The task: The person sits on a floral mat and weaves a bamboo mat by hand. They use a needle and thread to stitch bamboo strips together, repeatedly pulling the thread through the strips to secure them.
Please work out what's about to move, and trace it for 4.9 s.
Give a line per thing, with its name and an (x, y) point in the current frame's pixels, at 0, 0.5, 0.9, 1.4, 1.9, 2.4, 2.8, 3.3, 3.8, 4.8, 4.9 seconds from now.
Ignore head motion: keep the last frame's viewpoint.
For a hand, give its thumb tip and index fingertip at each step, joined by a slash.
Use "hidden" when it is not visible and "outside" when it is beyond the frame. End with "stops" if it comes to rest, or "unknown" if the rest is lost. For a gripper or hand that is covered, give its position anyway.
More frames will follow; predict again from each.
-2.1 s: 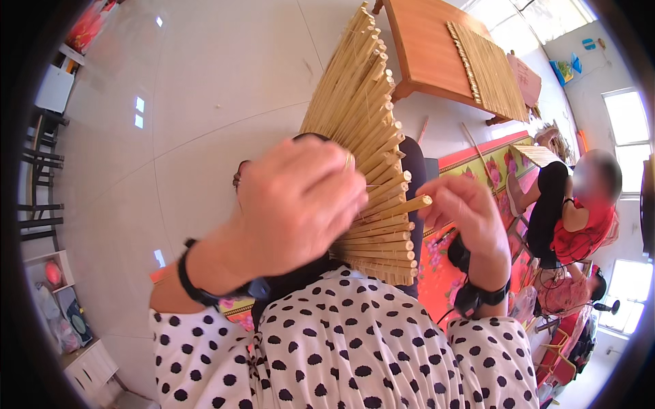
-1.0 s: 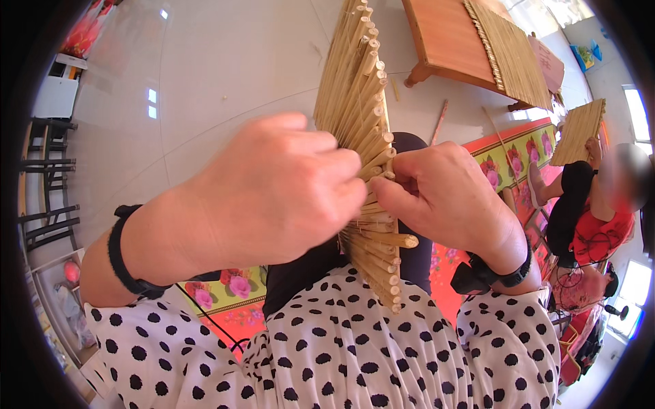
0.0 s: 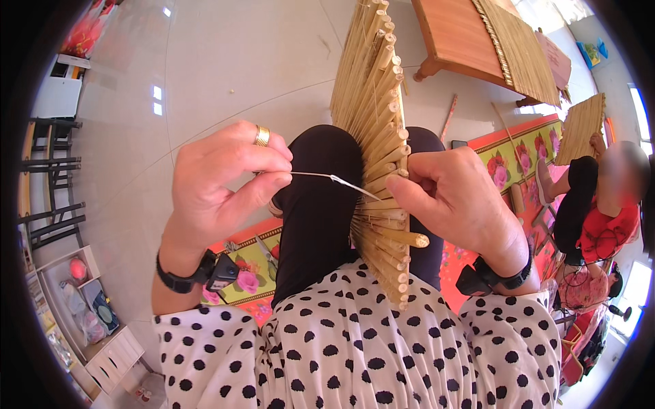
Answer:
bamboo stick mat: (375, 138) (375, 144) (366, 147) (342, 137) (345, 144) (346, 147) (347, 145) (345, 147) (347, 148) (362, 142) (360, 142)
needle with white thread: (330, 177) (358, 211) (388, 196) (367, 207) (344, 218) (345, 219) (353, 216) (357, 225) (369, 216) (251, 215) (250, 211)
left hand: (286, 177)/(279, 169) (314, 187)/(322, 180) (341, 219)/(347, 205) (300, 211)/(292, 212) (310, 207)/(295, 215) (310, 206)/(296, 212) (314, 205)/(296, 210) (311, 210)/(296, 211) (313, 215)/(310, 209) (237, 215)/(215, 228) (233, 211)/(216, 226)
right hand: (392, 180)/(421, 200) (395, 175)/(407, 194) (392, 210)/(397, 207) (387, 218)/(393, 201) (366, 232)/(377, 228) (367, 229)/(371, 225) (372, 198)/(372, 176) (382, 239)/(385, 229) (412, 180)/(418, 172) (385, 205)/(388, 199) (380, 207)/(384, 201)

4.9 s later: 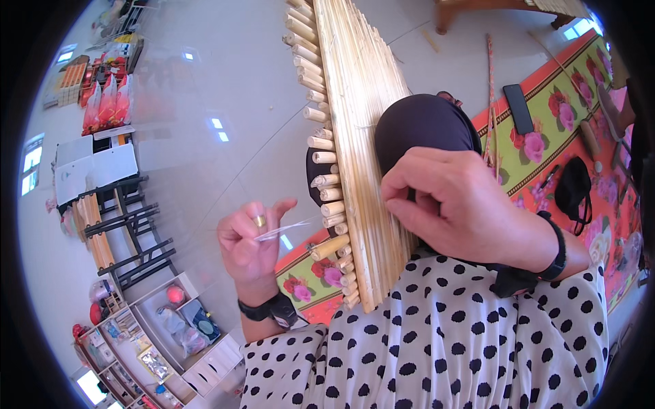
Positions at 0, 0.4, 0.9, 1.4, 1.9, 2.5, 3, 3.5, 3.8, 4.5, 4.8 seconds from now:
bamboo stick mat: (353, 138) (359, 140) (361, 124) (362, 125) (372, 135) (351, 114) (380, 123) (383, 138) (380, 149) (323, 145) (317, 150)
needle with white thread: (274, 232) (298, 216) (281, 206) (356, 184) (329, 202) (284, 151) (276, 146) (336, 173) (347, 214) (299, 250) hidden
left hand: (252, 238)/(252, 249) (237, 207)/(274, 229) (329, 240)/(334, 243) (374, 235)/(324, 235) (321, 222)/(311, 214) (307, 170)/(319, 190) (301, 166)/(312, 178) (328, 187)/(316, 192) (342, 212)/(319, 177) (341, 281)/(313, 211) (334, 268)/(307, 228)
right hand: (396, 200)/(397, 194) (390, 214)/(394, 196) (377, 163)/(429, 172) (397, 166)/(430, 151) (406, 192)/(442, 173) (419, 192)/(438, 178) (423, 190)/(435, 179) (461, 190)/(463, 185) (455, 232)/(448, 211) (402, 285)/(370, 202) (396, 291)/(364, 204)

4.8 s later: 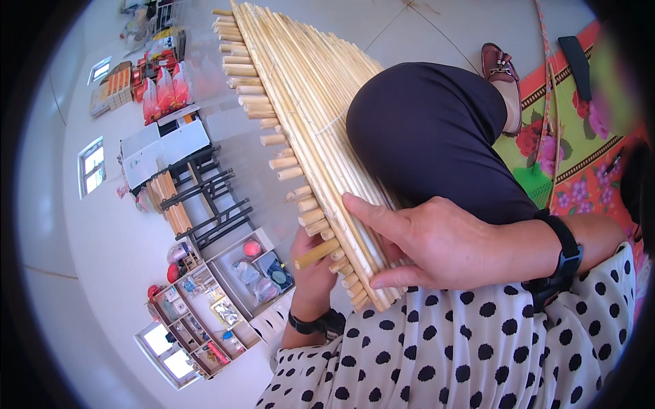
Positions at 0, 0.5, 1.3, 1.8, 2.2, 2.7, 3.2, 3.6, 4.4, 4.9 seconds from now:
bamboo stick mat: (317, 138) (332, 156) (361, 134) (336, 135) (339, 131) (349, 125) (344, 121) (348, 115) (366, 123) (366, 122)
needle with white thread: hidden hidden (329, 216) (358, 198) (381, 184) (384, 205) (383, 201) (396, 205) (361, 210) (367, 209)
left hand: (343, 245)/(325, 206) (344, 228)/(329, 190) (322, 217)/(322, 214) (383, 237)/(372, 236) (400, 240)/(390, 238) (388, 232)/(380, 234) (388, 234)/(378, 235) (397, 241)/(385, 236) (358, 209)/(351, 208) (366, 213)/(357, 213)
right hand: (378, 281)/(355, 194) (392, 272)/(365, 193) (420, 237)/(423, 149) (354, 150)/(405, 144) (350, 188)/(384, 168) (400, 180)/(403, 150) (385, 187)/(400, 156) (381, 186)/(399, 159) (393, 165)/(425, 171) (395, 163)/(426, 171)

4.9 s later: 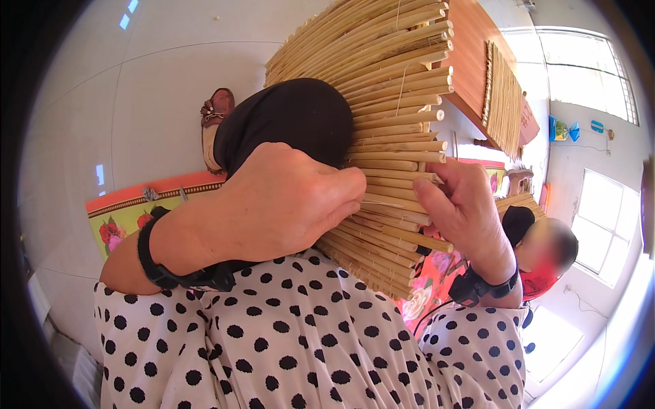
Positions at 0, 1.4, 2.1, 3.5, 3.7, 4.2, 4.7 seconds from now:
bamboo stick mat: (387, 131) (385, 132) (384, 129) (387, 110) (392, 108) (382, 115) (366, 122)
needle with white thread: (377, 203) (379, 197) (361, 214) hidden hidden hidden (336, 170)
left hand: (352, 207)/(330, 202) (337, 203)/(341, 201) (335, 195)/(343, 192) (277, 187)/(292, 181) (282, 192)/(301, 183) (311, 195)/(336, 186) (314, 198)/(353, 190)
right hand: (414, 180)/(426, 196) (414, 180)/(424, 195) (407, 179)/(416, 191) (367, 264)/(389, 197) (375, 267)/(394, 197) (376, 268)/(395, 195) (373, 271)/(383, 201)

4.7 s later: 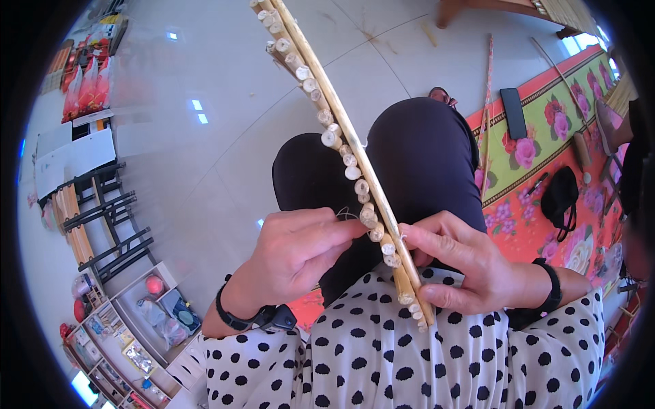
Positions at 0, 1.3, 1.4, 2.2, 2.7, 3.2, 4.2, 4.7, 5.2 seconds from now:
bamboo stick mat: (350, 153) (385, 141) (384, 140) (384, 140) (375, 146) (376, 146) (378, 143) (371, 146) (359, 138)
needle with white thread: (346, 214) (396, 222) (399, 220) (379, 242) (380, 281) (381, 283) (394, 282) (394, 281) (388, 280)
left hand: (341, 243)/(363, 228) (375, 228)/(369, 221) (377, 228)/(371, 220) (367, 236)/(357, 237) (382, 270)/(368, 270) (380, 270)/(368, 270) (385, 268)/(378, 268) (384, 267)/(381, 266) (380, 268)/(376, 260)
right hand: (419, 294)/(399, 227) (458, 288)/(444, 204) (461, 278)/(446, 196) (464, 255)/(420, 208) (460, 266)/(422, 210) (449, 273)/(418, 215) (457, 241)/(436, 200) (440, 206)/(398, 209) (438, 211)/(427, 206)

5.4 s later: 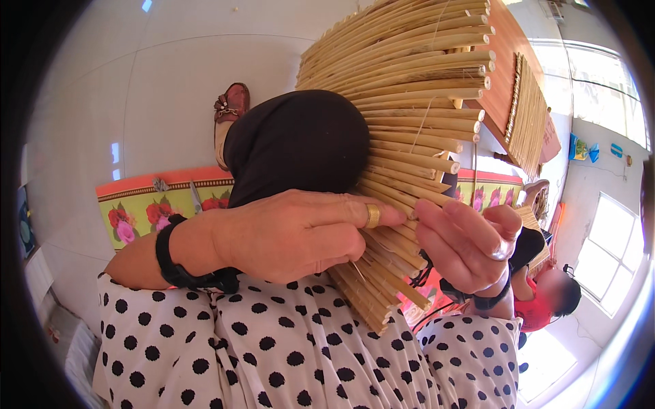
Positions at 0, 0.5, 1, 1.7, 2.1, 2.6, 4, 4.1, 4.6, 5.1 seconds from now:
bamboo stick mat: (401, 138) (399, 142) (399, 144) (399, 145) (398, 142) (398, 144) (431, 119) (436, 117) (443, 122) (434, 121)
needle with white thread: (358, 271) (359, 268) (349, 286) (359, 265) hidden hidden hidden hidden hidden hidden
left hand: (342, 257)/(344, 248) (344, 253)/(349, 243) (345, 264)/(359, 249) (341, 252)/(340, 250) (338, 239)/(358, 227) (343, 243)/(367, 227) (296, 202)/(308, 197) (285, 204)/(302, 198) (261, 207)/(295, 204) (286, 223)/(319, 219)
right hand: (427, 233)/(425, 226) (424, 226)/(422, 233) (413, 227)/(403, 230) (416, 239)/(410, 245) (418, 238)/(410, 241) (418, 242)/(410, 241) (384, 226)/(396, 213) (384, 226)/(398, 214) (393, 225)/(409, 214) (385, 223)/(405, 211)

